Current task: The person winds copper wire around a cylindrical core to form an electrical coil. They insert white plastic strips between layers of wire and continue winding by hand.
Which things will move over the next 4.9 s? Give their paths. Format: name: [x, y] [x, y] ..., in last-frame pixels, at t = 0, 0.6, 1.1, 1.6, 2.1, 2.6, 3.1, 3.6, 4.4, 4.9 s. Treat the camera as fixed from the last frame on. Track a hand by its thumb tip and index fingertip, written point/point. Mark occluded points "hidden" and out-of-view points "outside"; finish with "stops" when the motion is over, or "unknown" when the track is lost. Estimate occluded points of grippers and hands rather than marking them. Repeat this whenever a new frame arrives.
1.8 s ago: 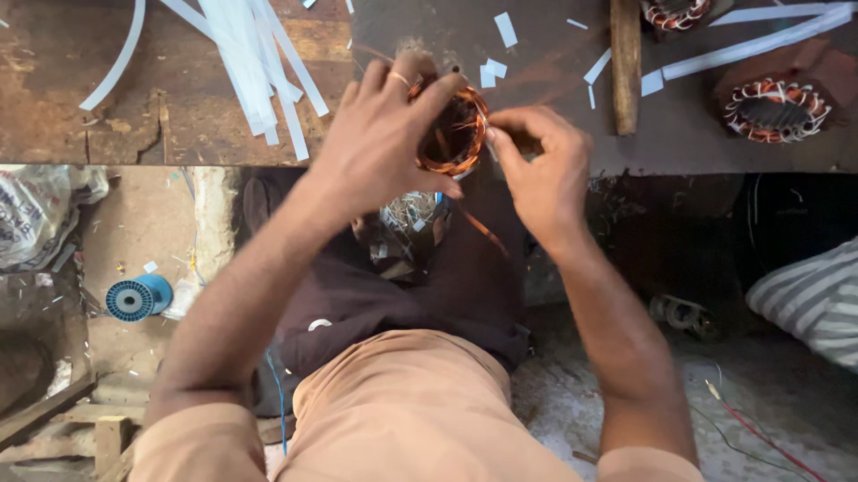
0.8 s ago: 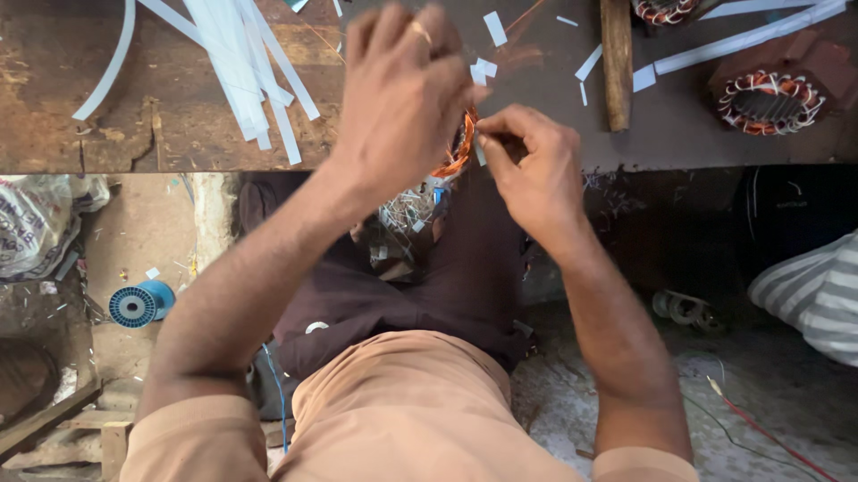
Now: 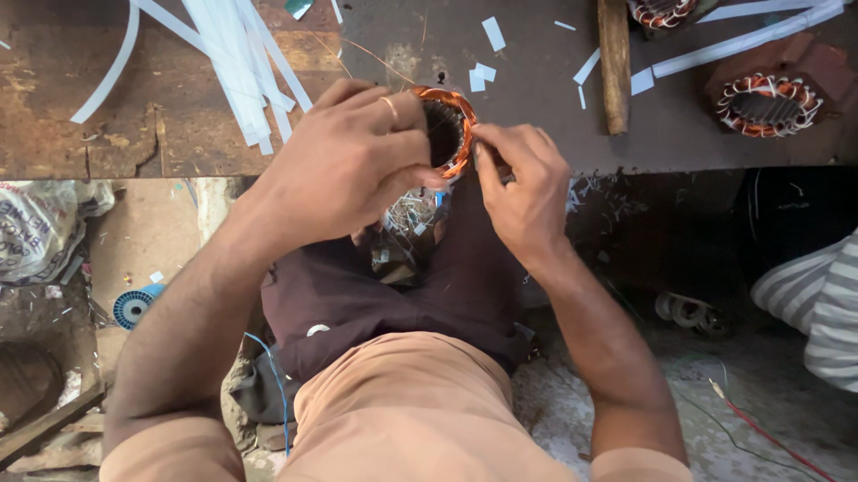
grey stator with copper windings: [437, 137] [436, 137] [434, 137] [431, 142] [441, 145] [417, 135] [417, 135] [417, 135] [417, 135] [410, 125]
left hand: [439, 184]/[424, 163] [456, 61]/[441, 81] [431, 88]/[415, 103] [464, 116]/[443, 120] [496, 106]/[451, 117] [410, 180]/[376, 175] [346, 193]/[333, 158] [478, 112]/[481, 115] [399, 194]/[434, 194] [432, 222]/[444, 227]
right hand: [481, 147]/[478, 128] [489, 135]/[483, 123] [486, 138]/[485, 133] [473, 172]/[470, 153] [473, 179]/[454, 162] [442, 196]/[493, 101] [321, 141]/[364, 35] [589, 87]/[544, 72] [628, 78]/[628, 79] [448, 154]/[459, 141]

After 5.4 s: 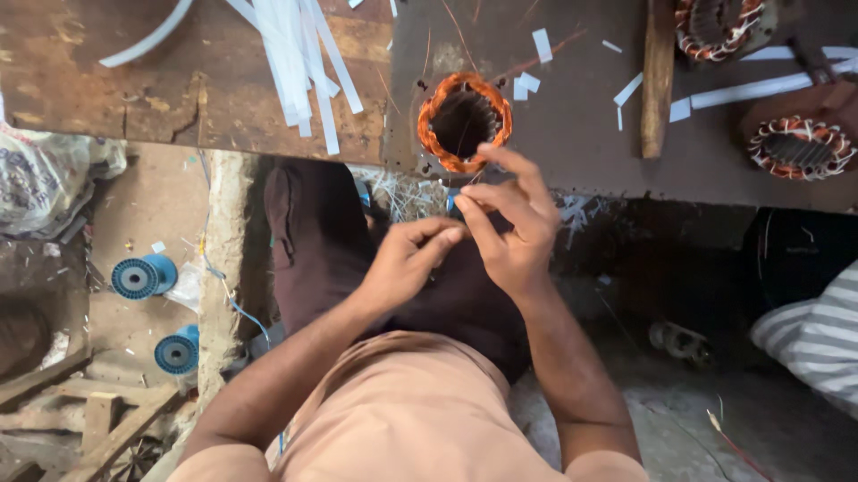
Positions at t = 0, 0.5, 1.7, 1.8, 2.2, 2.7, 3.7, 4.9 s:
left hand: [456, 237]/[466, 237] [442, 205]/[478, 203] [468, 249]/[469, 254] [468, 257]/[466, 251] [470, 222]/[476, 208] [456, 224]/[473, 205] [447, 220]/[475, 214] [440, 182]/[453, 215]
right hand: [464, 201]/[472, 190] [474, 263]/[479, 262] [458, 235]/[463, 211] [461, 231]/[467, 220] [490, 277]/[495, 269] [462, 255]/[468, 246] [516, 201]/[510, 193] [553, 223]/[545, 227]

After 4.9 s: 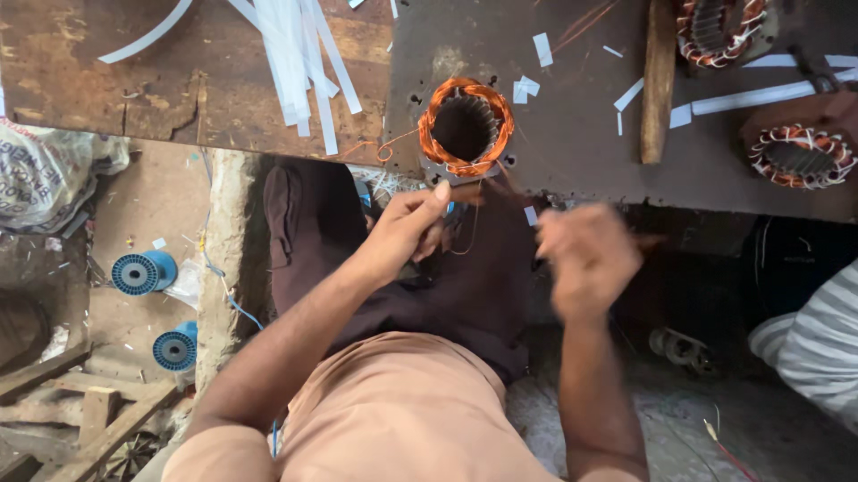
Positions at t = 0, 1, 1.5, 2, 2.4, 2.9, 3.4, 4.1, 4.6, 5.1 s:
grey stator with copper windings: [465, 129] [465, 129] [465, 129] [465, 129] [465, 129] [465, 129] [471, 124] [452, 114] stops
left hand: [442, 181]/[454, 213] [416, 172]/[457, 198] [475, 253]/[478, 251] [479, 220]/[488, 206] [474, 214]/[485, 203] [468, 231]/[484, 203] [469, 226]/[491, 211] [393, 190]/[395, 179] [428, 190]/[460, 196] [453, 231]/[465, 244]
right hand: [554, 222]/[546, 226] [460, 267]/[455, 265] [482, 231]/[480, 209] [503, 268]/[507, 261] [465, 237]/[468, 234] [487, 229]/[483, 224] [529, 193]/[520, 177] [521, 192]/[525, 172] [475, 253]/[473, 248] [482, 200]/[475, 197]

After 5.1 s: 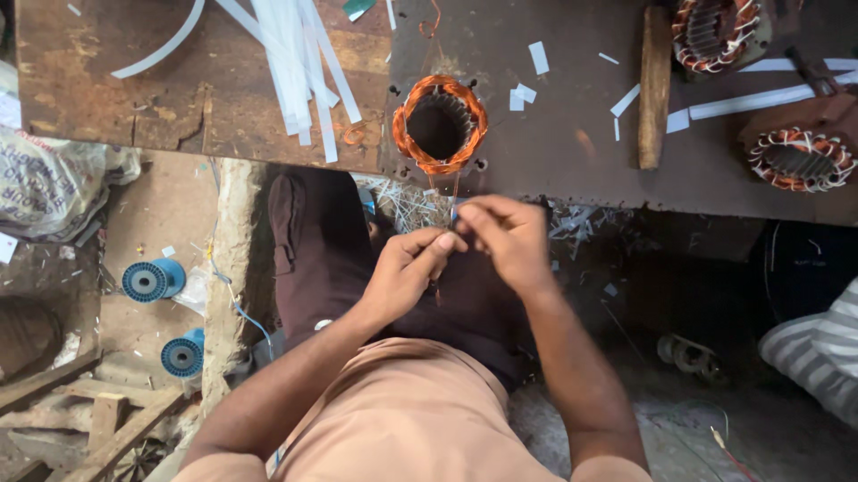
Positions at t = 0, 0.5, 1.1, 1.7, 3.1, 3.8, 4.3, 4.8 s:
left hand: [449, 240]/[462, 253] [454, 269]/[461, 270] [451, 220]/[458, 206] [458, 218]/[466, 204] [388, 203]/[403, 195] [429, 215]/[452, 235] [437, 225]/[445, 203] [457, 209]/[464, 198]
right hand: [478, 209]/[472, 206] [469, 237]/[467, 216] [515, 255]/[505, 256] [491, 196]/[487, 194] [506, 196]/[509, 178] [515, 260]/[499, 254] [482, 254]/[479, 248] [462, 201]/[464, 201]

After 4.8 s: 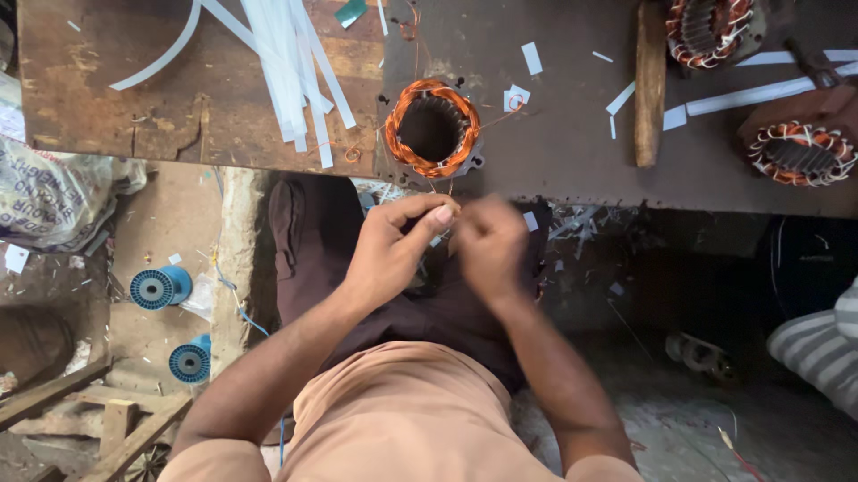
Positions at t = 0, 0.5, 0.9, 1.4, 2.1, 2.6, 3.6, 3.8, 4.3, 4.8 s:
grey stator with copper windings: [432, 130] [432, 130] [432, 130] [432, 130] [430, 128] [427, 130] [432, 129] [439, 134] [518, 197] [545, 160]
left hand: [449, 213]/[456, 202] [445, 221]/[460, 202] [431, 236]/[459, 215] [422, 196]/[434, 167] [400, 190]/[428, 153] [408, 181]/[415, 138] [354, 199]/[343, 218] [455, 324]/[448, 319] [412, 318]/[406, 295] [348, 200]/[340, 161]
right hand: [456, 205]/[458, 205] [447, 218]/[445, 220] [465, 243]/[462, 237] [502, 197]/[497, 180] [466, 167]/[450, 149] [472, 152]/[456, 140] [448, 99]/[471, 58] [444, 112]/[464, 88] [552, 201]/[564, 155] [562, 145]/[583, 130]

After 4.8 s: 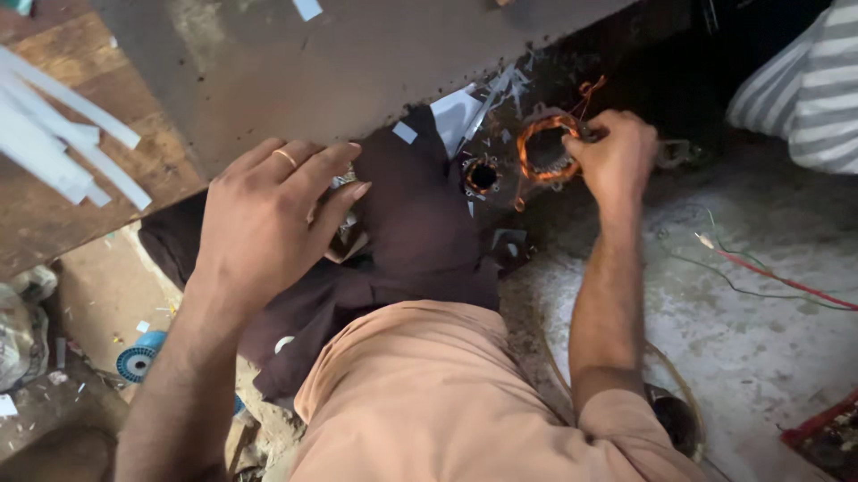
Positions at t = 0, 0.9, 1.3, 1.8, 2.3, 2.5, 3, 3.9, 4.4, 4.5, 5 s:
grey stator with copper windings: [551, 150] [491, 148] [498, 144] [501, 146] [501, 157] [502, 155] [492, 168] stops
reddish-brown stator with copper windings: hidden hidden hidden hidden hidden hidden hidden [666, 38] [477, 108] [470, 103] [488, 127]
left hand: [356, 188]/[348, 150] [329, 138]/[319, 104] [321, 146]/[310, 115] [328, 140]/[309, 104] [352, 140]/[335, 103] [355, 136]/[339, 99] [372, 148]/[349, 106] [447, 171]/[428, 149] [408, 104]/[408, 110] [420, 113]/[418, 109] [455, 172]/[491, 125]
right hand: [566, 136]/[587, 121] [503, 142]/[517, 146] [508, 140]/[521, 141] [506, 144]/[522, 149] [503, 143]/[524, 156] [503, 132]/[526, 142] [586, 123]/[594, 120] [701, 71]/[683, 63] [548, 113]/[529, 117] [529, 107]/[515, 114] [572, 151]/[567, 125]

